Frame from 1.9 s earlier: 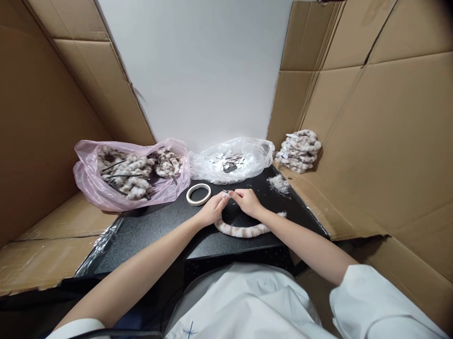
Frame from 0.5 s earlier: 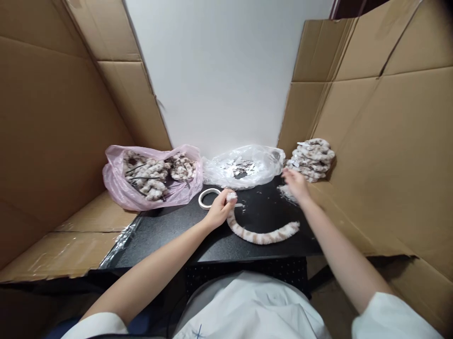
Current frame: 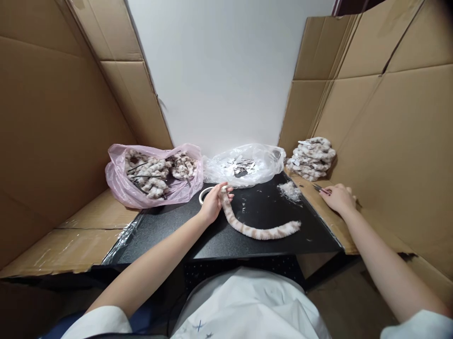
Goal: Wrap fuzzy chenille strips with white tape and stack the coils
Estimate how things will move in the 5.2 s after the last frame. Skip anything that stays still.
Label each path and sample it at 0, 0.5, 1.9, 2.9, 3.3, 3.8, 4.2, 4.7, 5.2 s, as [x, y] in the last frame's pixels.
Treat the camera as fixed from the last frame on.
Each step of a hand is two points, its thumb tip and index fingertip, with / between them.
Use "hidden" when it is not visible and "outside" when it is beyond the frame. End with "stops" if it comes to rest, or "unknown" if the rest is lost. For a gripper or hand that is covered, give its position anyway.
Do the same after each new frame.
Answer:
striped fuzzy chenille strip: [255, 233] [236, 227] [200, 236] [201, 238] [206, 236] [204, 238] [204, 236] [212, 221] [233, 213]
left hand: [223, 185]/[227, 184] [213, 177]/[212, 173] [213, 196]/[217, 196] [215, 194]/[215, 194] [235, 182]/[231, 179] [238, 191]/[235, 198] [221, 175]/[222, 179] [210, 170]/[211, 175] [223, 179]/[223, 179]
right hand: [320, 192]/[323, 193] [226, 199]/[219, 197] [251, 213]/[250, 195] [281, 193]/[274, 178] [231, 186]/[231, 178] [237, 188]/[236, 185] [224, 224]/[225, 218] [237, 211]/[228, 206] [250, 176]/[246, 179]

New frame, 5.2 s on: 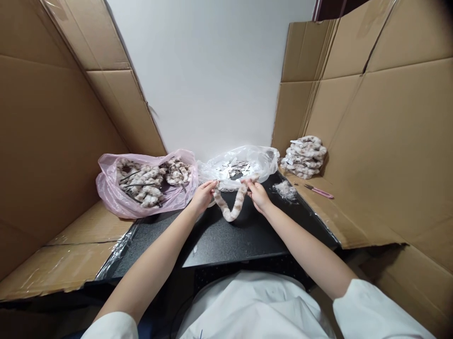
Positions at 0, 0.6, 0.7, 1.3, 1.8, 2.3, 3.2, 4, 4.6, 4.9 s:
striped fuzzy chenille strip: [230, 217] [239, 207] [239, 208] [241, 209] [241, 208] [241, 209] [236, 207] [235, 209] [233, 210] [231, 208]
left hand: [218, 183]/[218, 183] [218, 184]/[218, 186] [220, 185]/[220, 187] [232, 193]/[233, 193] [235, 197]/[237, 194] [233, 196]/[234, 194] [234, 197]/[235, 191] [233, 193]/[231, 196] [231, 193]/[230, 194] [233, 197]/[234, 200]
right hand: [246, 178]/[242, 181] [250, 177]/[249, 181] [245, 181]/[245, 185] [237, 193]/[242, 201] [236, 192]/[235, 197] [237, 190]/[238, 197] [239, 195]/[240, 192] [237, 188]/[238, 193] [237, 194]/[239, 196] [238, 199]/[232, 199]

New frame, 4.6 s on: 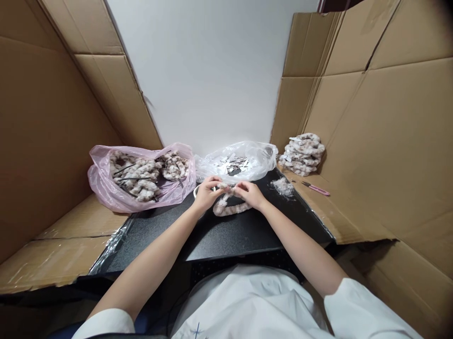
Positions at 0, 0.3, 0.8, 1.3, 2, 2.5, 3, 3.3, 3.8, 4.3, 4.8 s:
left hand: [228, 189]/[227, 190] [231, 192]/[232, 195] [232, 192]/[234, 192] [231, 195]/[232, 204] [232, 193]/[236, 197] [230, 189]/[230, 191] [231, 189]/[230, 194] [231, 194]/[228, 197] [231, 195]/[226, 197] [231, 197]/[226, 192] [230, 201]/[235, 200]
right hand: [235, 189]/[236, 191] [235, 195]/[229, 195] [236, 195]/[233, 186] [238, 194]/[238, 189] [232, 188]/[233, 191] [234, 184]/[236, 189] [237, 180]/[238, 185] [236, 182]/[237, 187] [238, 179]/[239, 184] [236, 182]/[237, 187] [235, 183]/[235, 189]

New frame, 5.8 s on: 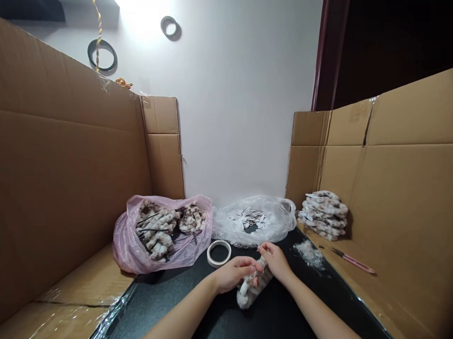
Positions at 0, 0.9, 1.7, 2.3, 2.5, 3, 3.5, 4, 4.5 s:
striped fuzzy chenille strip: [253, 287] [259, 308] [241, 240] [245, 245] [247, 244] [248, 247] [243, 244] [247, 247] [246, 251]
white tape roll: [219, 253] [222, 237] [250, 244] [250, 246] [251, 245] [252, 250] [244, 250] [244, 257] [239, 262]
piece of white tape: hidden hidden hidden hidden hidden hidden hidden [256, 258] [264, 265]
left hand: [258, 270]/[261, 274] [263, 283]/[262, 295] [248, 257]/[252, 252] [251, 262]/[256, 255] [253, 262]/[255, 256] [255, 268]/[252, 266] [250, 260]/[237, 268] [251, 265]/[236, 270] [249, 267]/[238, 277]
right hand: [258, 247]/[258, 254] [227, 245]/[226, 244] [256, 247]/[257, 236] [257, 250]/[262, 246] [257, 250]/[261, 241] [260, 248]/[265, 241] [261, 252]/[265, 235] [260, 259]/[263, 246] [279, 264]/[284, 252]

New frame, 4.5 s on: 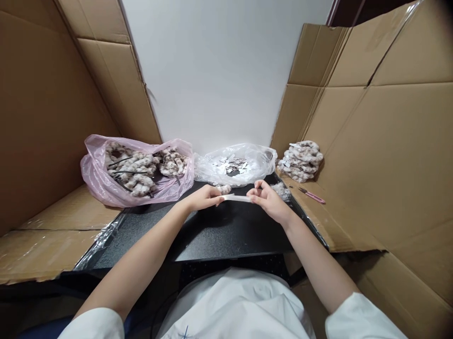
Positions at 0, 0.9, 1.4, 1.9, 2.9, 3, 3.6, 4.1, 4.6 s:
striped fuzzy chenille strip: [224, 189] [226, 191] [225, 191] [218, 188] [204, 182] [205, 177] [218, 206] [223, 211] [225, 212]
white tape roll: [217, 198] [222, 202] [221, 199] [214, 199] [199, 199] stops
piece of white tape: [239, 199] [246, 207] [240, 215] [242, 212] [248, 206] [243, 204] [243, 206] [245, 215] [247, 216]
left hand: [226, 201]/[217, 208] [226, 205]/[216, 208] [226, 200]/[219, 206] [225, 195]/[216, 200] [205, 188]/[205, 184] [209, 179]/[206, 179] [233, 192]/[233, 198] [236, 192]/[232, 192] [237, 194]/[233, 195]
right hand: [251, 197]/[257, 189] [267, 208]/[272, 206] [233, 201]/[233, 203] [231, 204]/[229, 204] [236, 189]/[238, 188] [239, 185]/[240, 183] [240, 189]/[240, 186] [230, 198]/[234, 200] [232, 194]/[237, 200]

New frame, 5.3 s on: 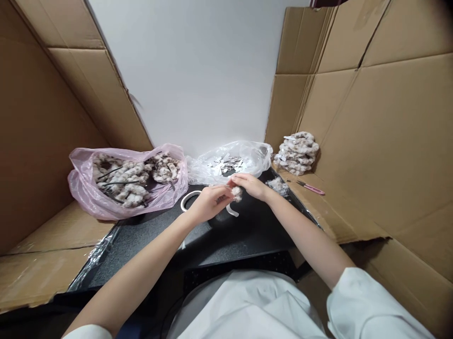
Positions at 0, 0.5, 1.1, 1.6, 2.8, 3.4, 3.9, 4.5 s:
striped fuzzy chenille strip: [236, 194] [240, 205] [232, 202] [225, 207] [223, 205] [219, 209] [231, 200] [235, 209]
piece of white tape: [231, 209] [233, 213] [227, 191] [228, 193] [225, 202] [224, 204] [228, 217] hidden
left hand: [233, 199]/[232, 201] [233, 210]/[238, 212] [231, 208]/[233, 208] [231, 203]/[229, 205] [228, 202]/[227, 211] [224, 203]/[226, 212] [228, 205]/[232, 203] [228, 208]/[231, 208]
right hand: [232, 179]/[231, 185] [233, 203]/[229, 197] [229, 196]/[235, 188] [230, 197]/[236, 192] [231, 207]/[236, 197] [232, 212]/[234, 201] [235, 196]/[230, 198] [231, 203]/[231, 199]

